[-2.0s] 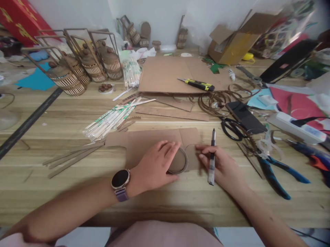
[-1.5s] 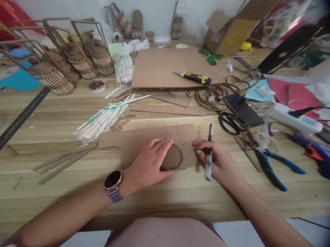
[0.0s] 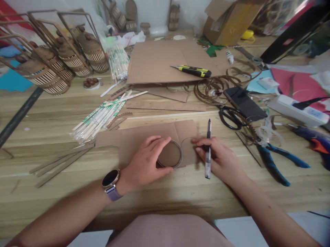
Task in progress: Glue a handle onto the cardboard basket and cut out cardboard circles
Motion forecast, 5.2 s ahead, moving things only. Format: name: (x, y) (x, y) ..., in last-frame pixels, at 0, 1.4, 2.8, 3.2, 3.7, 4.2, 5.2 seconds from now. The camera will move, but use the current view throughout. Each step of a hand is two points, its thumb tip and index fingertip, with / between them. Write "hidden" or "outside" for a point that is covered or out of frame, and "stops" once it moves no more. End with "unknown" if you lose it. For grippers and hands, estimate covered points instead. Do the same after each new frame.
black and clear pen: (208, 150) (220, 138) (198, 150) (196, 147) (192, 149) (194, 149) (194, 156)
left hand: (169, 166)/(171, 139) (170, 168)/(167, 127) stops
right hand: (198, 148)/(196, 147) (195, 133)/(189, 138) (179, 147)/(177, 147) (177, 147)/(175, 146) (174, 149)/(172, 149) (176, 148)/(174, 148) (174, 156)/(172, 157)

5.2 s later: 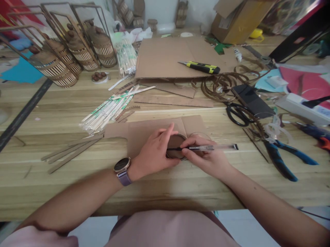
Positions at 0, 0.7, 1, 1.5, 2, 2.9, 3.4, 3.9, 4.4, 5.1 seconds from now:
black and clear pen: (203, 148) (202, 145) (204, 145) (222, 152) (251, 163) (204, 145) (204, 143) (203, 140) (202, 137) (196, 132)

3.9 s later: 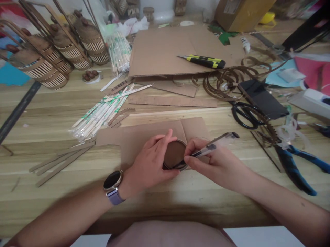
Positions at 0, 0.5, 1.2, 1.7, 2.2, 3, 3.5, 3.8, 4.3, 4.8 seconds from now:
black and clear pen: (205, 151) (204, 148) (196, 141) (190, 140) (229, 135) (210, 154) (201, 176) (207, 177) (242, 132) (185, 136)
right hand: (184, 158)/(189, 162) (186, 159)/(189, 162) (189, 153)/(190, 158) (185, 154)/(188, 158) (196, 141)/(197, 142) (189, 151)/(186, 150) (183, 160)/(177, 161) (194, 160)/(187, 163) (205, 139)/(201, 140) (178, 149)/(183, 152)

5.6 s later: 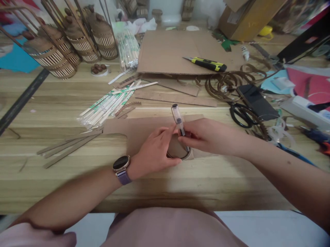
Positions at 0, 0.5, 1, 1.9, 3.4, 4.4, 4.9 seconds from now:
black and clear pen: (180, 126) (182, 121) (187, 116) (194, 130) (209, 140) (215, 144) (209, 147)
left hand: (179, 159)/(180, 128) (179, 159)/(182, 123) (179, 159)/(182, 121) stops
right hand: (180, 137)/(187, 142) (179, 133)/(187, 137) (181, 129)/(185, 131) (185, 138)/(190, 144) (190, 144)/(185, 143) (194, 140)/(191, 140) (188, 142)/(186, 143)

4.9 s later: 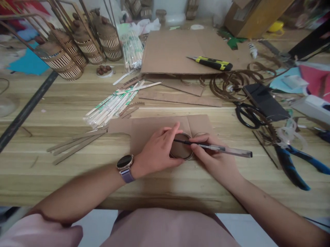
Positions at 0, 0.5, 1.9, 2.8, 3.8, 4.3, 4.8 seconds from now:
thin cardboard ring: (181, 146) (180, 146) (181, 146) (181, 146) (172, 123) (163, 103) (162, 102)
black and clear pen: (213, 148) (210, 149) (212, 145) (202, 129) (233, 135) (237, 134) (237, 134)
left hand: (182, 159)/(183, 121) (182, 159)/(184, 120) (182, 160)/(183, 121) (181, 160)/(184, 119) (175, 133)/(168, 138) (168, 109)/(169, 108) (175, 127)/(173, 118)
right hand: (191, 142)/(189, 143) (189, 144)/(187, 143) (192, 144)/(191, 149) (193, 138)/(199, 144) (242, 129)/(225, 123) unknown

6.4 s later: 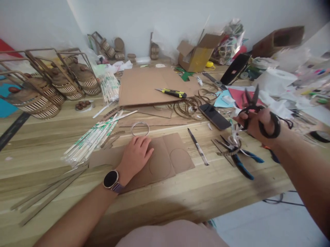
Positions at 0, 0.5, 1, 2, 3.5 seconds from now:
black-handled scissors: hidden (205, 137) (193, 143) (204, 150) (198, 161)

